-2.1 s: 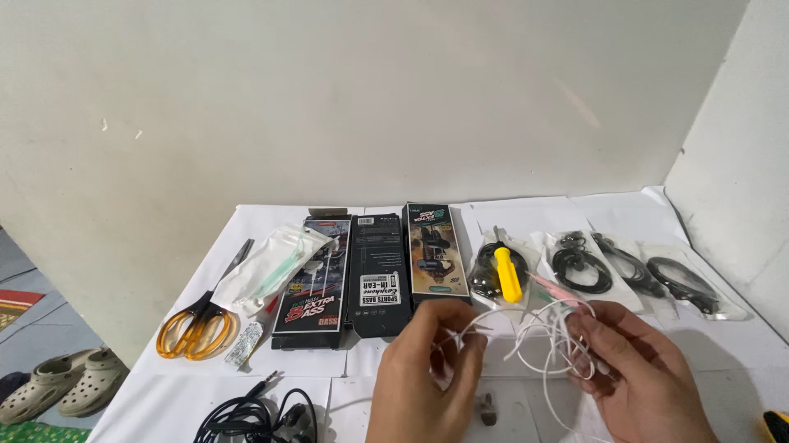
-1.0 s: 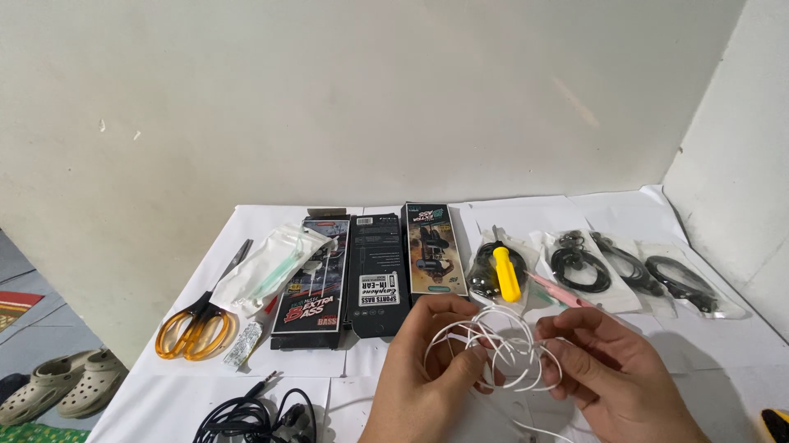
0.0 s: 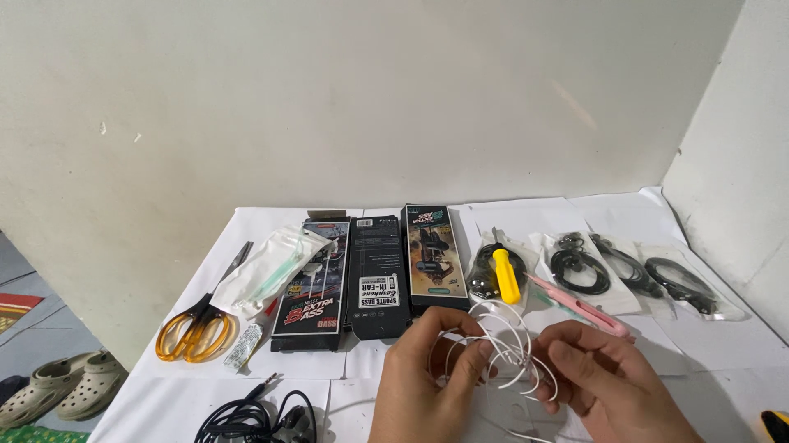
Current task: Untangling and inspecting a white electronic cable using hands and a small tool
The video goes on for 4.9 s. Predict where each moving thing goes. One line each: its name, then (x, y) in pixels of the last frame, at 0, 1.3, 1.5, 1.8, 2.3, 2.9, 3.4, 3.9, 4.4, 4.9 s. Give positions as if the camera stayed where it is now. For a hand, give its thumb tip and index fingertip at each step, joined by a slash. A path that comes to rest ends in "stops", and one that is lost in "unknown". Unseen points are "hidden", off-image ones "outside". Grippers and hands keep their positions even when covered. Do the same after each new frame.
white wired earphones: (505, 349) (520, 350) (517, 350) (511, 340) (510, 341) (512, 349) (497, 363) (496, 357) (527, 350) (553, 339)
left hand: (486, 352)/(478, 340) (483, 341)/(477, 342) (490, 344)/(480, 350) (499, 353)/(489, 360) (460, 328)/(464, 335) (484, 348)/(481, 344) (476, 354)/(484, 348) (446, 346)/(460, 340) (436, 363)/(455, 349) (442, 347)/(464, 347)
right hand: (559, 350)/(534, 344) (558, 349)/(536, 335) (557, 356)/(545, 312) (532, 382)/(528, 365) (552, 352)/(550, 333) (600, 362)/(616, 349) (507, 396)/(493, 355) (522, 391)/(513, 368) (592, 351)/(580, 337) (631, 326)/(631, 316)

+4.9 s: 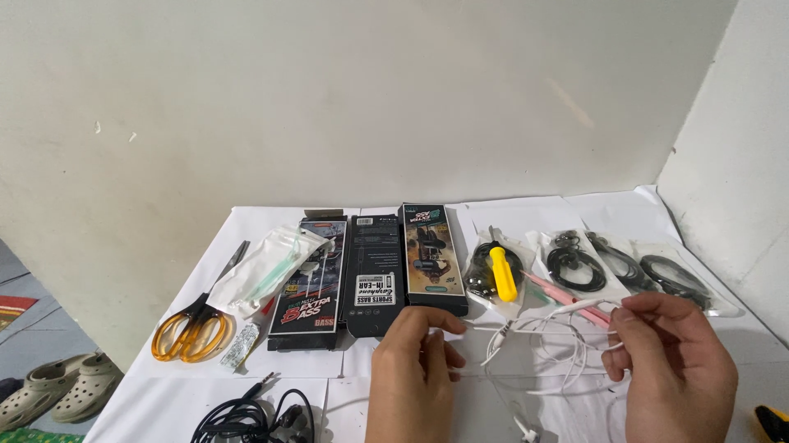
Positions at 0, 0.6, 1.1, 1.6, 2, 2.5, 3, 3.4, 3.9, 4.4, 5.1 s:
white wired earphones: (549, 335) (543, 334) (519, 363) (550, 359) (601, 323) (539, 338) (595, 298) (611, 323) (567, 351) (537, 384) (603, 314)
left hand: (439, 344)/(461, 343) (388, 303)/(403, 302) (424, 327)/(447, 318) (547, 404)/(516, 340) (484, 350)/(474, 332) (415, 311)/(409, 306) (432, 324)/(426, 315) (448, 327)/(429, 315) (510, 365)/(507, 318) (510, 365)/(514, 364) (443, 327)/(474, 328)
right hand: (626, 322)/(626, 312) (709, 304)/(723, 285) (565, 389)/(523, 318) (584, 338)/(557, 324) (659, 297)/(629, 286) (645, 322)/(634, 321) outside outside (657, 356)/(596, 344) (609, 380)/(607, 380) outside

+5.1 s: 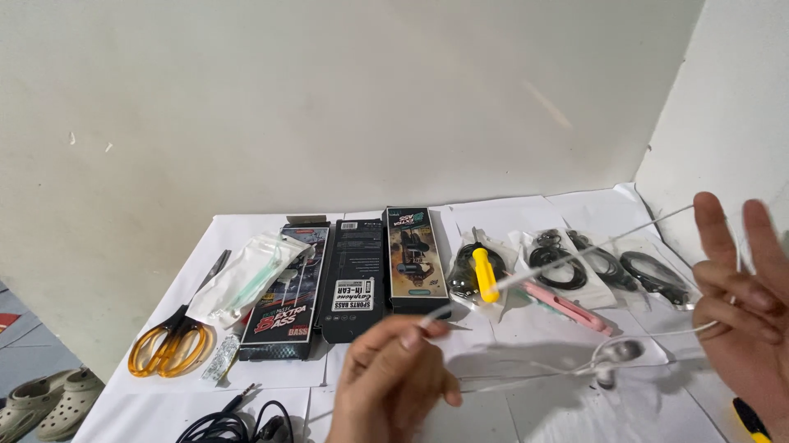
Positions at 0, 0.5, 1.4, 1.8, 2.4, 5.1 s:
white wired earphones: (573, 314) (529, 319) (504, 386) (562, 346) (493, 357) (570, 374)
left hand: (415, 333)/(447, 332) (394, 313)/(420, 307) (471, 351)/(475, 329) (506, 377)/(499, 359) (479, 367)/(478, 351) (450, 334)/(478, 339)
right hand: (759, 249)/(755, 203) outside (510, 431)/(495, 432) (600, 326)/(577, 357) (491, 364)/(481, 367) outside

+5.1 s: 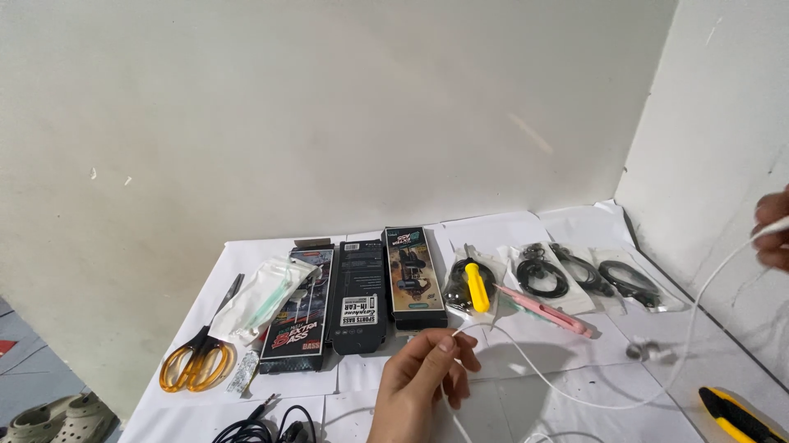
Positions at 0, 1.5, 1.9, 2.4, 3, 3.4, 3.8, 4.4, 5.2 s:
white wired earphones: (555, 375) (573, 357) (527, 389) (502, 368) (520, 361) (522, 362) (520, 350) (511, 371) (476, 367)
left hand: (448, 342)/(472, 345) (502, 380)/(505, 387) (513, 384)/(517, 390) (486, 364)/(494, 359) (484, 387)/(491, 360) (487, 396)/(499, 375) (474, 384)/(485, 367) (493, 405)/(501, 393) (475, 376)/(473, 364)

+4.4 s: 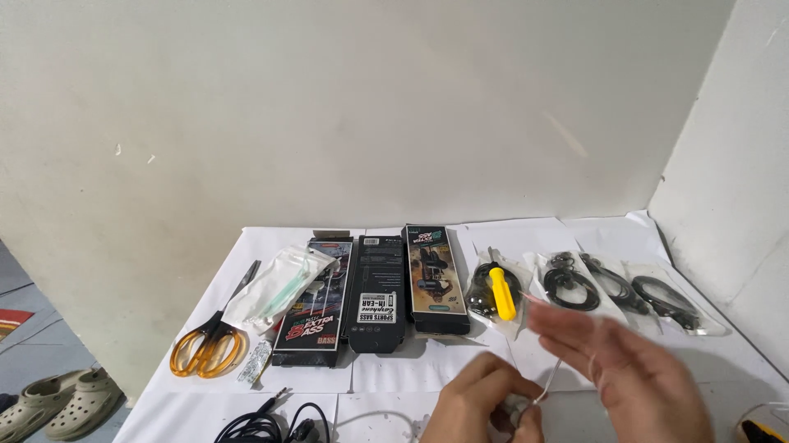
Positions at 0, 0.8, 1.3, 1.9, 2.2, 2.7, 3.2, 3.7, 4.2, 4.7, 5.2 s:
white wired earphones: (549, 384) (506, 375) (572, 352) (584, 346) (603, 342) (533, 422) (509, 400) (531, 360) (521, 369) (539, 364) (547, 357)
left hand: (527, 419)/(536, 406) (510, 386)/(508, 373) (522, 354)/(548, 389) (556, 423)/(552, 413) (535, 406)/(542, 403) (533, 387)/(530, 387) (548, 409)/(537, 388) (522, 387)/(516, 373) (492, 358)/(493, 370) (550, 405)/(549, 410) (539, 385)/(544, 413)
right hand: (607, 331)/(548, 321) (533, 416)/(508, 398) (583, 357)/(551, 367) (601, 353)/(569, 360) (627, 340)/(597, 350) outside (550, 419)/(539, 417) (545, 390)/(543, 377) (532, 396)/(526, 404) (550, 389)/(525, 381) (565, 376)/(530, 361)

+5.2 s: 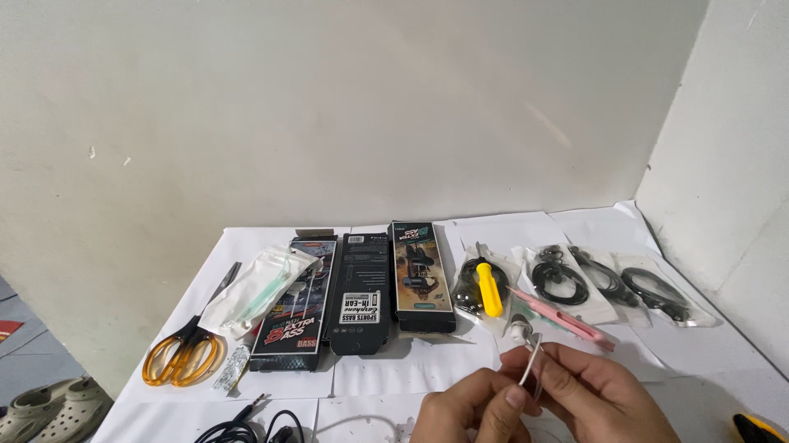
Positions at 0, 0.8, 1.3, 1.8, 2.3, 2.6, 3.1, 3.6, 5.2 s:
white wired earphones: (528, 354) (552, 350) (505, 383) (503, 393) (547, 381) (520, 341) (599, 393) (513, 410) (580, 380)
left hand: (518, 385)/(526, 413) (465, 350)/(466, 312) (514, 393)/(514, 370) (504, 384)/(499, 369) (462, 351)/(459, 346) (411, 333)/(418, 328) (480, 359)/(472, 350) (549, 410)/(534, 407) (518, 397)/(518, 396)
right hand: (547, 373)/(512, 359) (586, 352)/(554, 384) (534, 395)/(504, 413) (519, 408)/(493, 424) (597, 330)/(556, 339) (633, 320)/(620, 328) (701, 296)/(666, 291) (524, 422)/(497, 373) (629, 333)/(601, 351)

